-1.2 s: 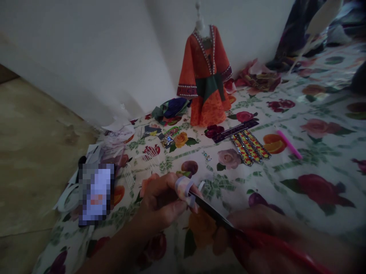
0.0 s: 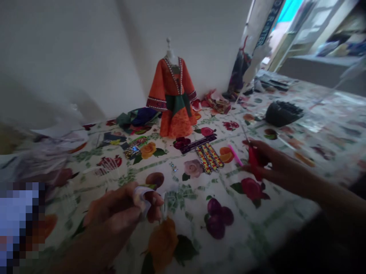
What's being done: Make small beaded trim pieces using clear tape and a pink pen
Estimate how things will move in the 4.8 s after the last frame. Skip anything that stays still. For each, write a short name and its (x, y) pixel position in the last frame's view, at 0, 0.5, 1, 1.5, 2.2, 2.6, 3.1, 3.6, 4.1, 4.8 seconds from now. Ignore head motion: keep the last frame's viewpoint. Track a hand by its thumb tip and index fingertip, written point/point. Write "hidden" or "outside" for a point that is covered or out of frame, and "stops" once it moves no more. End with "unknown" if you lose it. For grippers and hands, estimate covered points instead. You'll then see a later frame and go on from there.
small beaded trim piece: (141, 199) (146, 197) (157, 198) (162, 192) (154, 212) (154, 201) (154, 196) (156, 195) (159, 196) hidden
curled loop of clear tape: (164, 207) hidden hidden hidden hidden hidden (139, 173) (140, 171) (137, 177) (137, 177)
left hand: (148, 207)/(144, 210) (146, 203)/(147, 204) (134, 204)/(139, 206) (153, 196)/(156, 195) (164, 211)/(166, 193) (146, 194)/(152, 190) (135, 178)/(142, 170) (135, 184)/(146, 173) (155, 196)/(154, 196) (163, 210)/(159, 200)

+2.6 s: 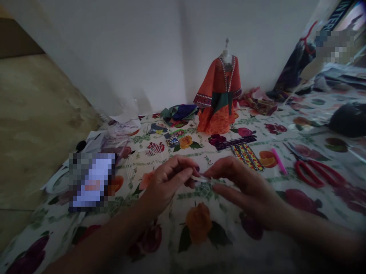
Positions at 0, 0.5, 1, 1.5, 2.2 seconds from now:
small beaded trim piece: (201, 179) (193, 178) (193, 178) (196, 180) hidden
left hand: (194, 172)/(199, 170) (180, 160)/(184, 155) (177, 166)/(185, 159) (192, 179)/(191, 179) (206, 189)/(200, 182)
right hand: (214, 190)/(213, 180) (208, 182)/(203, 179) (207, 178)/(202, 177) (208, 178)/(203, 176) (206, 181)/(206, 188)

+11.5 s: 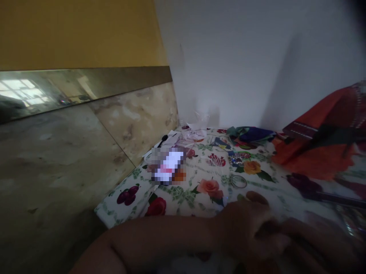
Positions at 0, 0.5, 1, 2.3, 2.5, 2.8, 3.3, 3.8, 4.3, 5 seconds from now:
small beaded trim piece: hidden hidden hidden (278, 233) (281, 239) (281, 239) (282, 241) hidden hidden (281, 237)
left hand: (290, 249)/(275, 237) (273, 237)/(272, 239) (271, 228)/(273, 234) (272, 222)/(273, 230) (276, 233)/(274, 238) (274, 234)/(276, 241) (276, 236)/(277, 241) (276, 240)/(274, 243) (279, 239)/(277, 243) (270, 225)/(273, 236)

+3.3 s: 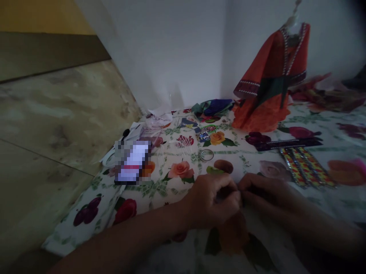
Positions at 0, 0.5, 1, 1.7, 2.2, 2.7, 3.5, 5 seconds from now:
small beaded trim piece: (241, 199) hidden hidden (239, 196) (239, 196) (240, 197) (240, 195) (239, 189)
left hand: (236, 197)/(237, 201) (236, 200)/(235, 204) (238, 199)/(237, 203) (231, 189)/(234, 198) (233, 187)/(233, 195) (233, 192)/(236, 201) (233, 190)/(237, 199) (231, 183)/(232, 191)
right hand: (240, 192)/(243, 203) (241, 194)/(243, 204) (242, 193)/(243, 205) (244, 191)/(242, 197) (245, 190)/(241, 196) (240, 191)/(244, 200) (241, 190)/(241, 196) (243, 187)/(244, 188)

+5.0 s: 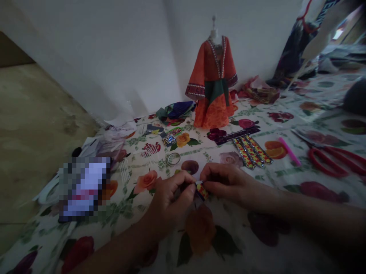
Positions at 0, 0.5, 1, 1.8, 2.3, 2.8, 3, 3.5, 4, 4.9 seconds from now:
small beaded trim piece: (201, 190) (201, 193) (204, 195) (204, 196) (202, 191) (204, 192) (205, 194) (204, 196) stops
right hand: (203, 187)/(204, 188) (204, 193)/(205, 193) (203, 193)/(205, 193) (203, 192)/(205, 194) (204, 187)/(205, 184) (202, 186)/(204, 188) (202, 190)/(203, 190) (202, 190)/(203, 192) (202, 191)/(203, 194) (202, 194)/(204, 197)

